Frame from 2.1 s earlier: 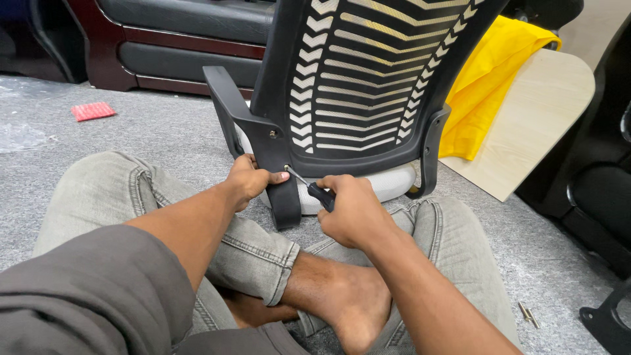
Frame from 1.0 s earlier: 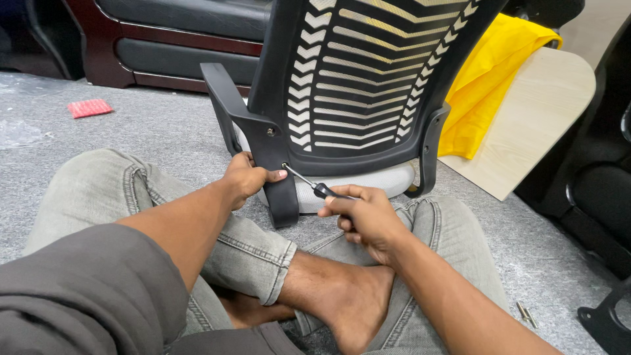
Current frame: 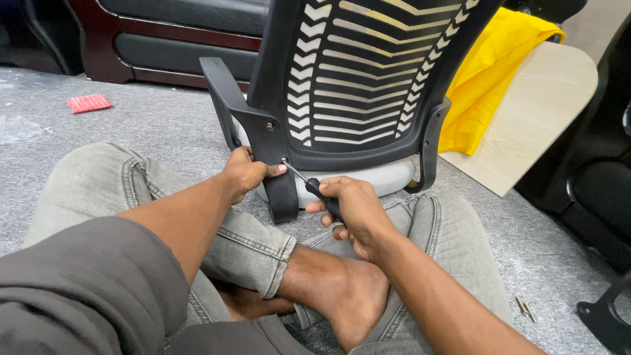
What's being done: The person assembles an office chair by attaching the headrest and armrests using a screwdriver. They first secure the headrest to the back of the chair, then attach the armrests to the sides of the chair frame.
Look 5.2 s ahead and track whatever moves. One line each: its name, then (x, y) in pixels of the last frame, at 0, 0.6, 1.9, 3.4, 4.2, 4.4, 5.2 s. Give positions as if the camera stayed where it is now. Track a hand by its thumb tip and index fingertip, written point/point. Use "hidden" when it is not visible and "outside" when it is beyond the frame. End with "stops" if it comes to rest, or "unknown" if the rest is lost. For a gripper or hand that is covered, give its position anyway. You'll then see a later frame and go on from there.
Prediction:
right hand: (327, 189)/(317, 187) (321, 198)/(313, 190) (306, 210)/(308, 181) (324, 199)/(308, 180) (334, 189)/(319, 179) (327, 210)/(318, 184) (315, 214)/(316, 181)

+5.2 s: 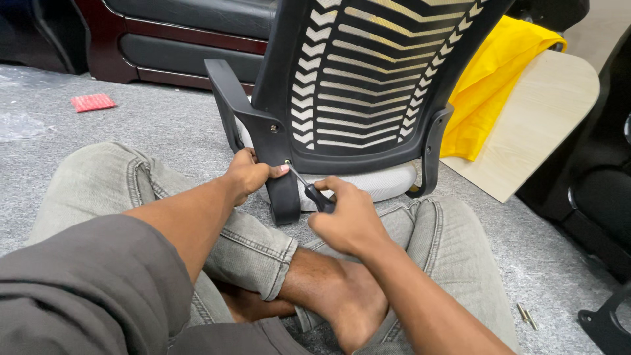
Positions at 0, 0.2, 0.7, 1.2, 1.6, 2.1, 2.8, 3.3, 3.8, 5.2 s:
right hand: (317, 217)/(319, 185) (319, 202)/(314, 183) (323, 198)/(321, 176) (323, 217)/(324, 189) (322, 215)/(314, 184) (324, 205)/(321, 194) (315, 216)/(311, 186) (332, 189)/(322, 188) (330, 186)/(321, 186) (327, 215)/(317, 178)

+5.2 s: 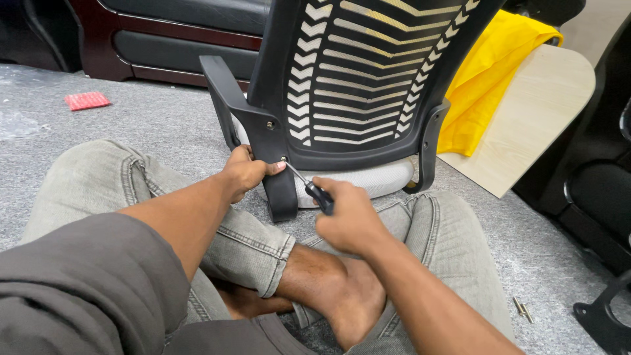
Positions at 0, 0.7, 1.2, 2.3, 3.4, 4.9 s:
black-handled screwdriver: (313, 189) (312, 187) (308, 188) (315, 185) (324, 179) (314, 190)
right hand: (324, 211)/(314, 175) (323, 207)/(317, 178) (316, 213)/(308, 176) (319, 200)/(319, 178) (341, 172)/(327, 177) (325, 211)/(313, 180)

